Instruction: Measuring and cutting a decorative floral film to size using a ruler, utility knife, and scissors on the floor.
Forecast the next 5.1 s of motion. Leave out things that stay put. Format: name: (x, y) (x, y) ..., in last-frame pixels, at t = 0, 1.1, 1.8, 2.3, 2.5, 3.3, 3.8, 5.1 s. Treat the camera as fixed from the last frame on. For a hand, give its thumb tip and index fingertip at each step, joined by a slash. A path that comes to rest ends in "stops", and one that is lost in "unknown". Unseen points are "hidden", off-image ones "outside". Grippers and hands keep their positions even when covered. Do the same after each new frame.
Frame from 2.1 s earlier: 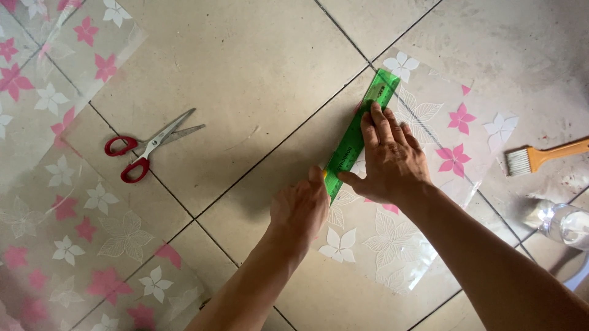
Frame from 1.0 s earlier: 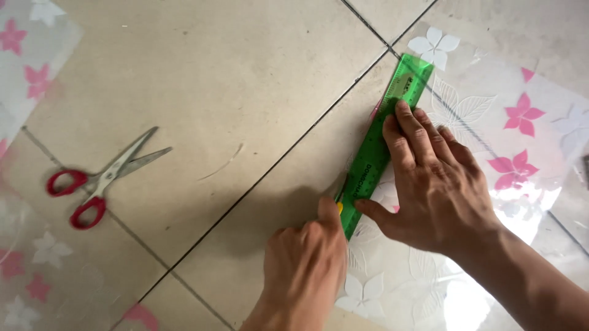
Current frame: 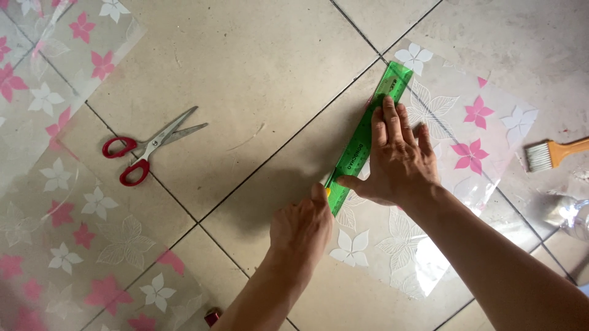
yellow utility knife: (328, 192) (299, 239) (287, 256) (278, 264) (257, 226) (264, 176) (268, 190) outside
green plastic ruler: (364, 141) (357, 150) (358, 150) (359, 150) (359, 150) (350, 165) (348, 167) (347, 188)
small sheet of floral film: (434, 168) (434, 168) (434, 168) (434, 168) (434, 168) (434, 168) (434, 168) (385, 25)
left hand: (319, 213)/(316, 209) (292, 255)/(287, 248) (274, 275)/(275, 269) (273, 276)/(266, 266) (261, 238)/(252, 230) (263, 182)/(253, 184) (267, 195)/(256, 195) outside
right hand: (335, 181)/(378, 108) (337, 180)/(379, 107) (337, 181)/(380, 107) (340, 181)/(381, 107) (339, 181)/(381, 107) (333, 204)/(356, 158) (326, 211)/(354, 156) outside/(434, 75)

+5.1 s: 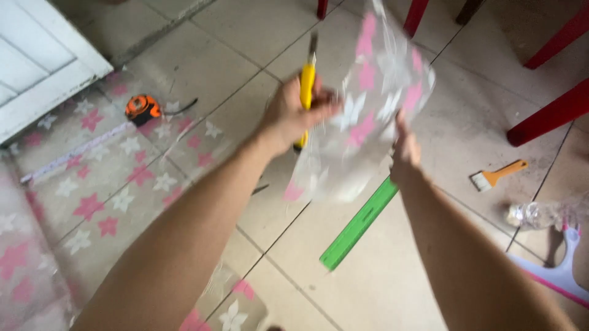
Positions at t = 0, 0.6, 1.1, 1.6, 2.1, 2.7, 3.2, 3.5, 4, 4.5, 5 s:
yellow utility knife: (306, 90) (211, 94) (235, 89) (226, 80) (238, 69) (246, 86) (285, 101) (263, 92) (248, 87) (249, 88) (260, 68)
small sheet of floral film: (364, 115) (318, 97) (320, 107) (344, 67) (350, 59) (379, 68) (377, 68) (375, 73) (369, 66) (378, 66) (414, 69)
left hand: (339, 104)/(316, 91) (232, 87)/(219, 88) (260, 91)/(242, 86) (255, 82)/(235, 77) (265, 84)/(244, 64) (270, 72)/(251, 76) (300, 93)/(296, 96) (283, 97)/(269, 84) (277, 93)/(257, 82) (277, 95)/(257, 81) (299, 98)/(270, 72)
right hand: (399, 102)/(392, 134) (348, 59)/(350, 61) (368, 87)/(341, 87) (394, 40)/(396, 26) (404, 24)/outside outside outside outside (425, 0)/outside outside outside

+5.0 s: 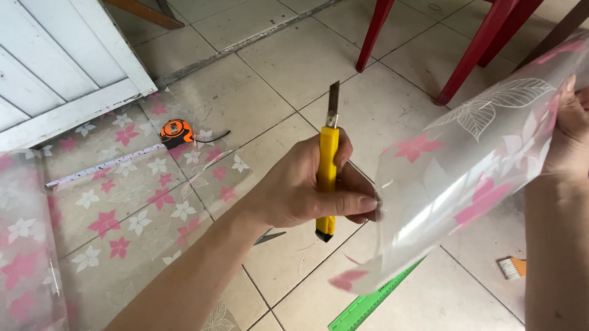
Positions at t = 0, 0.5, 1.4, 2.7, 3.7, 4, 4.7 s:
yellow utility knife: (328, 164) (317, 159) (313, 182) (303, 157) (312, 155) (311, 149) (211, 186)
small sheet of floral film: (465, 165) (453, 161) (443, 158) (431, 172) (448, 169) (419, 198) (382, 263)
left hand: (364, 203)/(337, 168) (344, 195)/(331, 165) (345, 159)/(344, 173) (344, 183)/(318, 156) (348, 212)/(323, 173) (345, 201)/(328, 172) (240, 187)/(233, 173)
right hand: (570, 80)/(566, 84) (555, 81)/(560, 71) (539, 86)/(529, 78) (530, 102)/(525, 85) (545, 99)/(534, 94) (540, 125)/(486, 124) (379, 218)/(373, 198)

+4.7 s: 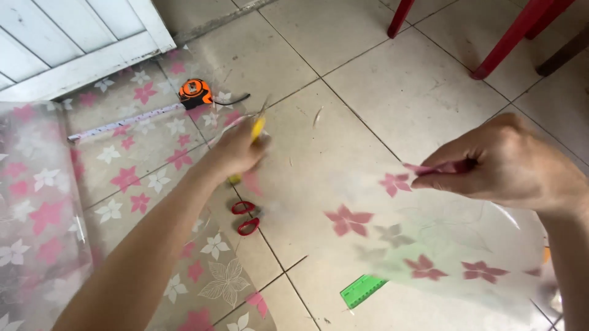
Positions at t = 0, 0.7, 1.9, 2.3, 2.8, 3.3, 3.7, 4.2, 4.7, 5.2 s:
yellow utility knife: (254, 134) (196, 239) stops
small sheet of floral film: (419, 234) (453, 256) (512, 292) (499, 278) (476, 289) (475, 302) (469, 309) (500, 299) (492, 305) (488, 293)
red-handled scissors: (252, 215) (270, 213) (336, 216) (379, 182) (331, 213) (359, 218) (364, 221) (361, 224) (358, 233) (356, 224)
left hand: (266, 150)/(258, 136) (256, 227)/(261, 215) (282, 228)/(311, 202) (328, 208)/(353, 172) (276, 222)/(312, 193) (304, 219)/(340, 196) (316, 220)/(347, 200) (298, 221)/(344, 201) (292, 220)/(341, 209) (287, 213)/(335, 202)
right hand: (419, 188)/(414, 166) (438, 208)/(429, 191) (490, 226)/(440, 212) (458, 214)/(416, 211) (470, 231)/(421, 183) (469, 262)/(416, 192) (456, 250)/(410, 176) (470, 244)/(459, 158) (463, 244)/(460, 126) (473, 241)/(472, 114)

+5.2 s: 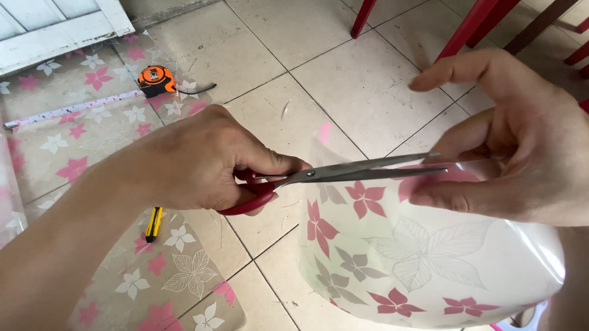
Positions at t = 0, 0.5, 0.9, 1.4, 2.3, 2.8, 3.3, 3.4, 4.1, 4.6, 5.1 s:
small sheet of floral film: (425, 246) (438, 248) (416, 242) (410, 241) (402, 217) (396, 218) (394, 218) (393, 218) (392, 215) (391, 214) (388, 212)
red-handled scissors: (310, 174) (312, 175) (323, 175) (321, 174) (314, 166) (318, 166) (317, 164) (318, 165) (322, 164) stops
left hand: (252, 191)/(298, 180) (261, 188)/(305, 173) (264, 194)/(313, 178) (262, 192)/(311, 180) (257, 183)/(303, 172) (265, 186)/(311, 172) (261, 185)/(310, 167) (262, 185)/(312, 166) (270, 184)/(312, 168) (268, 184)/(314, 166) (267, 180)/(318, 165)
right hand: (414, 204)/(412, 94) (420, 207)/(411, 88) (401, 209)/(402, 93) (398, 209)/(398, 87) (414, 195)/(425, 74) (407, 195)/(416, 76) (408, 194)/(421, 73) (408, 192)/(420, 73) (403, 190)/(415, 70) (403, 192)/(417, 68) (399, 192)/(407, 68)

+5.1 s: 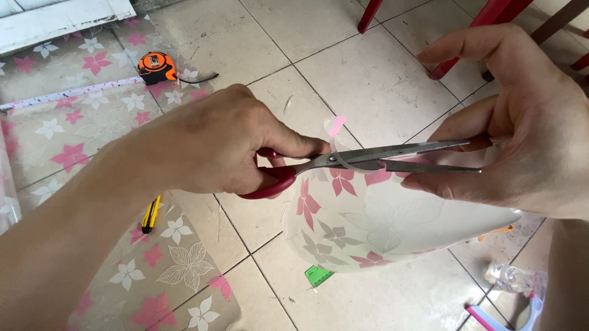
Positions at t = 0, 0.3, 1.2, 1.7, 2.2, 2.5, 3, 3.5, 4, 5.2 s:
small sheet of floral film: (396, 213) (394, 214) (393, 212) (396, 210) (406, 223) (411, 226) (418, 238) (381, 244) (383, 203) (463, 203)
red-handled scissors: (332, 159) (336, 161) (336, 160) (337, 157) (290, 122) (173, 36) (315, 201) (329, 144) (291, 118) (146, 19)
left hand: (270, 174)/(323, 162) (276, 181)/(328, 161) (280, 179)/(332, 168) (282, 174)/(332, 162) (259, 168)/(281, 136) (213, 82)/(205, 53) (274, 215)/(317, 200) (353, 192)/(338, 157) (334, 161)/(311, 140) (212, 63)/(176, 23)
right hand: (409, 193)/(424, 63) (408, 191)/(421, 63) (402, 182)/(417, 60) (403, 186)/(417, 55) (423, 194)/(438, 56) (441, 209)/(461, 53) (459, 215)/(468, 54) (380, 208)/(363, 118) (405, 152)/(404, 144) (470, 146)/(473, 125)

